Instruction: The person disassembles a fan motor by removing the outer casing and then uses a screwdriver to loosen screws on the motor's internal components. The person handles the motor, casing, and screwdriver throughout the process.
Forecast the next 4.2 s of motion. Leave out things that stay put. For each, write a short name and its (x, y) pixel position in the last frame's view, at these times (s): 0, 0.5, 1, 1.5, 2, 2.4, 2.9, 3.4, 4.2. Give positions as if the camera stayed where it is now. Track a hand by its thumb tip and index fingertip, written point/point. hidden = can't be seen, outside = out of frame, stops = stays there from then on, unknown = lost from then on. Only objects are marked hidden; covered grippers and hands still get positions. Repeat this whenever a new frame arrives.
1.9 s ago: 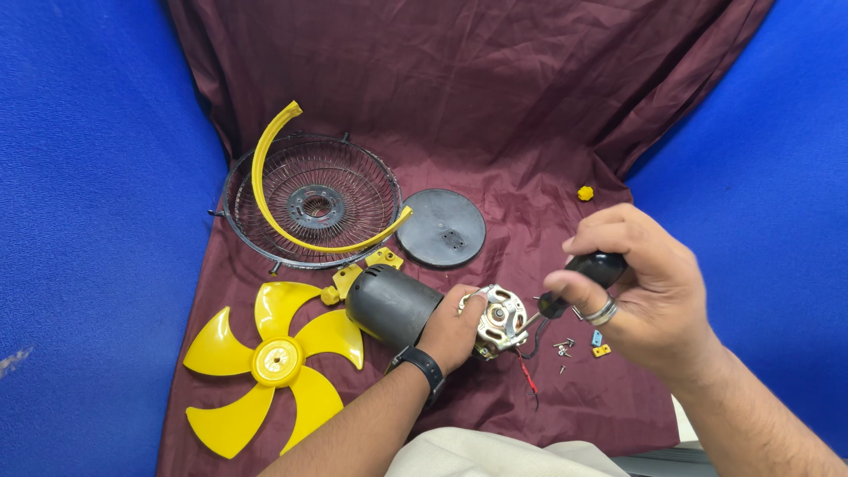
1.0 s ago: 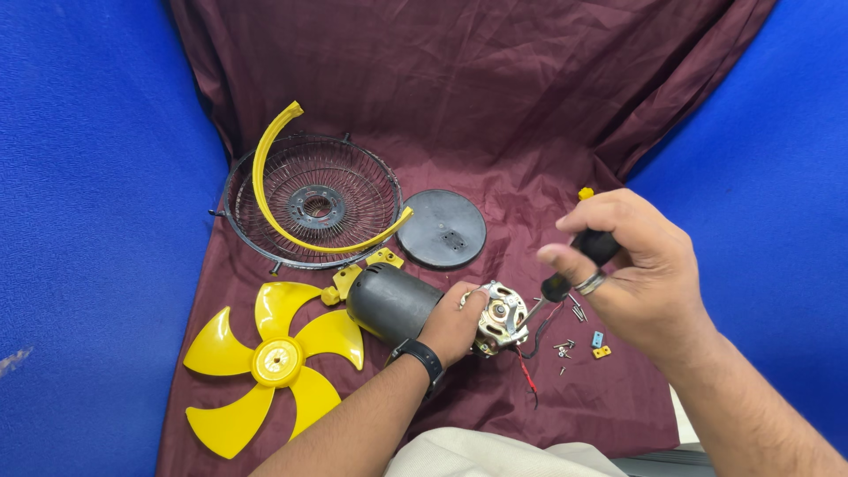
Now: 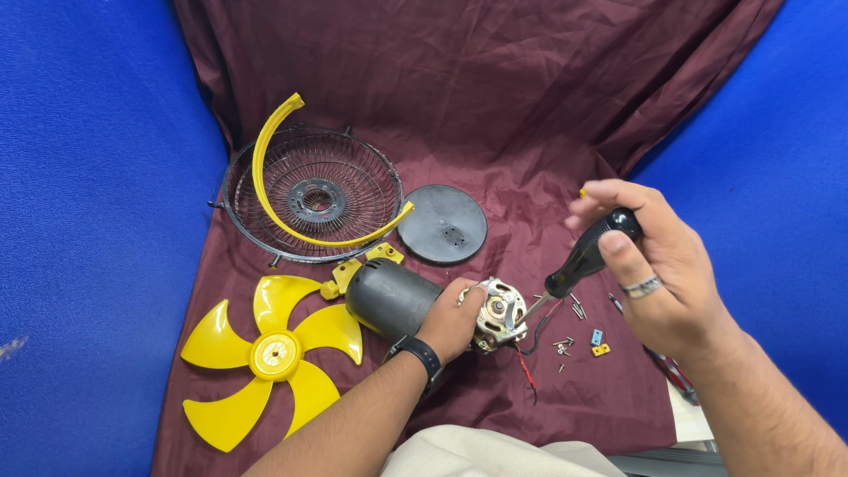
right hand: (592, 235)/(589, 196) (592, 254)/(586, 202) (609, 258)/(599, 202) (580, 261)/(580, 208) (571, 258)/(572, 205) (583, 262)/(581, 197) (575, 268)/(571, 208) (583, 261)/(572, 197) (571, 260)/(583, 212)

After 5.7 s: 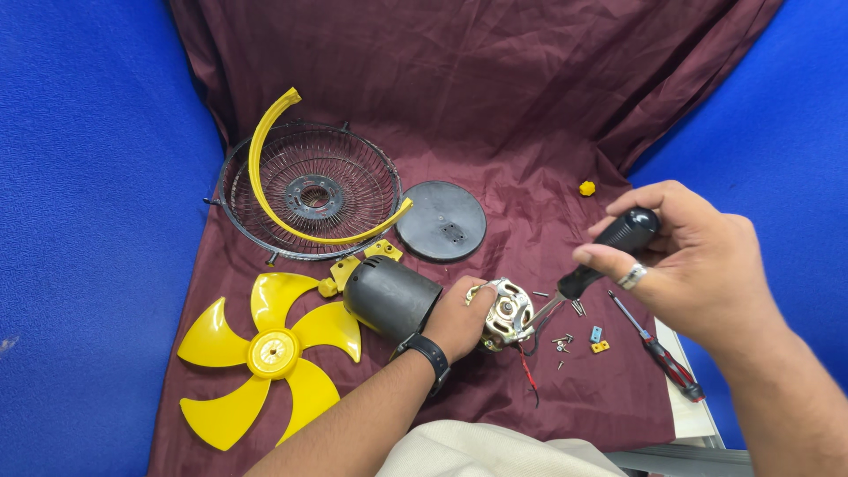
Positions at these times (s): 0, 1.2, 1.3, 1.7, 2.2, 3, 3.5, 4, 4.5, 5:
black-handled screwdriver: (586, 273) (622, 303) (611, 312) (582, 336) (554, 337) (554, 355) (553, 345) (550, 363) (548, 353) (550, 360)
metal fan motor with wires: (498, 313) (495, 267) (493, 270) (480, 274) (469, 270) (467, 283) stops
black motor casing with yellow bracket: (391, 298) (386, 290) (385, 288) (379, 285) (376, 283) stops
left hand: (490, 289)/(491, 290) (495, 250)/(480, 236) (494, 254)/(479, 238) (490, 268)/(476, 244) (483, 265)/(468, 239) (481, 282)/(468, 255) stops
right hand: (583, 254)/(607, 217) (639, 324)/(634, 295) (635, 336)/(626, 313) (605, 347)/(598, 345) (559, 365)/(572, 355) (566, 354)/(566, 372) (564, 366)/(579, 351) (563, 361)/(567, 374) (560, 375)/(566, 349) (565, 362)/(563, 368)

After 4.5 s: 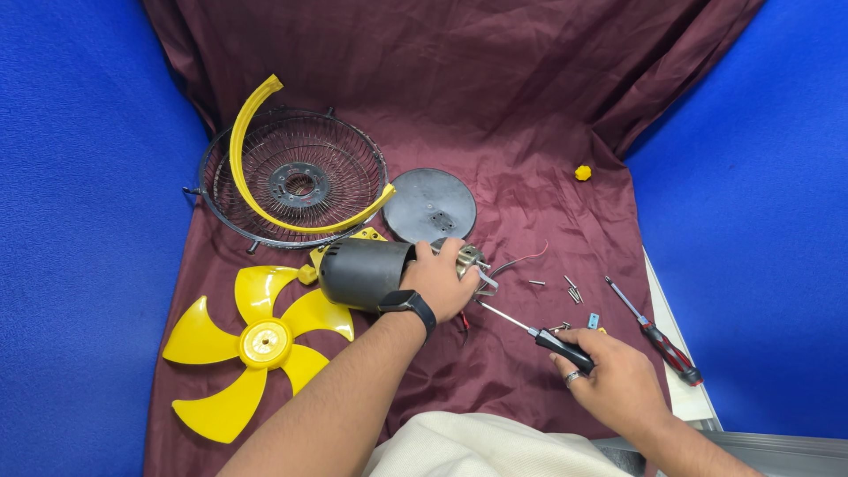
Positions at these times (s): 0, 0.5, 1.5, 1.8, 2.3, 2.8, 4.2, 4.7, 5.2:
right hand: (556, 359)/(560, 333) (561, 346)/(559, 352) (555, 338)/(561, 355) (552, 357)/(557, 336) (562, 343)/(559, 358) (555, 361)/(562, 340) (553, 346)/(563, 338) (555, 342)/(553, 362) (547, 364)/(557, 356)

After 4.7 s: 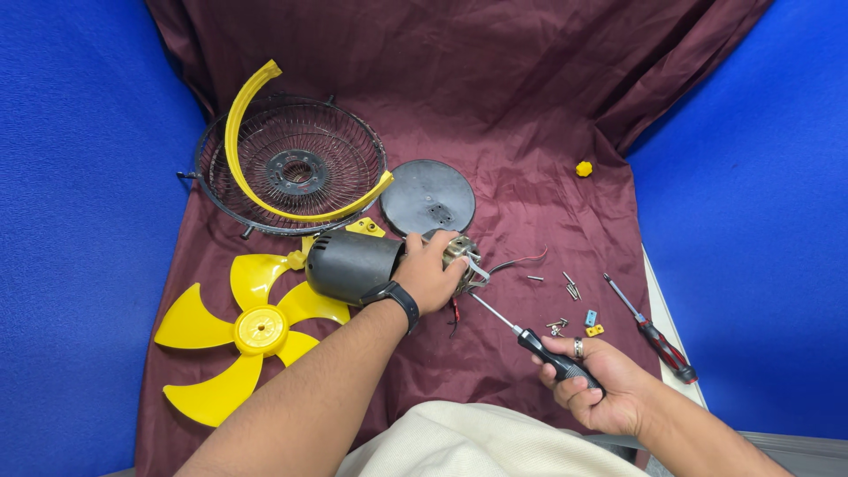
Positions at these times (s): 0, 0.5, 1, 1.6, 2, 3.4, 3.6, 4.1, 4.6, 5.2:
right hand: (554, 337)/(551, 356) (544, 358)/(554, 350) (554, 349)/(564, 340) (557, 342)/(551, 353) (548, 367)/(560, 350) (535, 366)/(540, 342) (533, 360)/(538, 347) (544, 347)/(552, 338) (547, 340)/(542, 350) (534, 350)/(532, 346)

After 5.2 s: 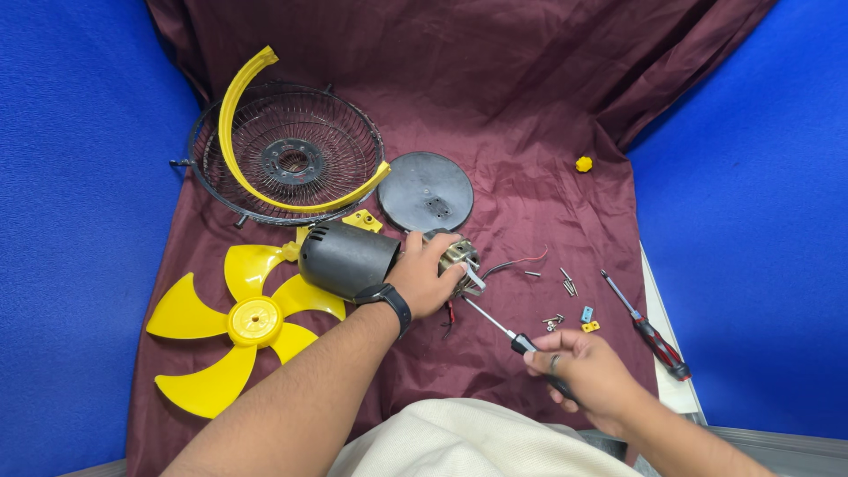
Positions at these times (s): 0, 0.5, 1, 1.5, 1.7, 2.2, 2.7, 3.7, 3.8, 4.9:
right hand: (534, 352)/(532, 347) (532, 366)/(539, 341) (545, 354)/(541, 356) (538, 363)/(543, 342) (546, 344)/(546, 349) (538, 366)/(540, 341) (545, 346)/(537, 342) (531, 373)/(533, 343) (528, 368)/(529, 346) (544, 344)/(533, 339)

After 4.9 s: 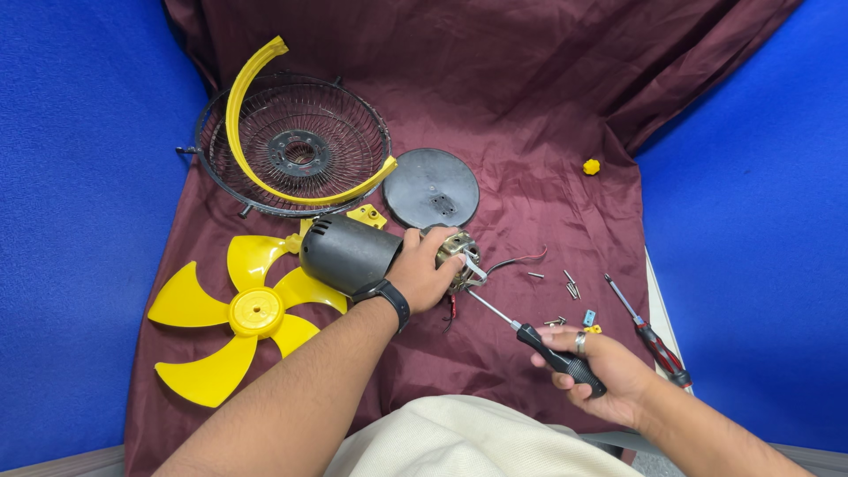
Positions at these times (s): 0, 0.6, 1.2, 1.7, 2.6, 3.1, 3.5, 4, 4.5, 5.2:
right hand: (546, 341)/(536, 336) (550, 335)/(545, 345) (541, 354)/(534, 336) (534, 367)/(531, 331) (540, 359)/(538, 332) (551, 335)/(543, 338) (535, 363)/(539, 335) (544, 341)/(539, 336) stops

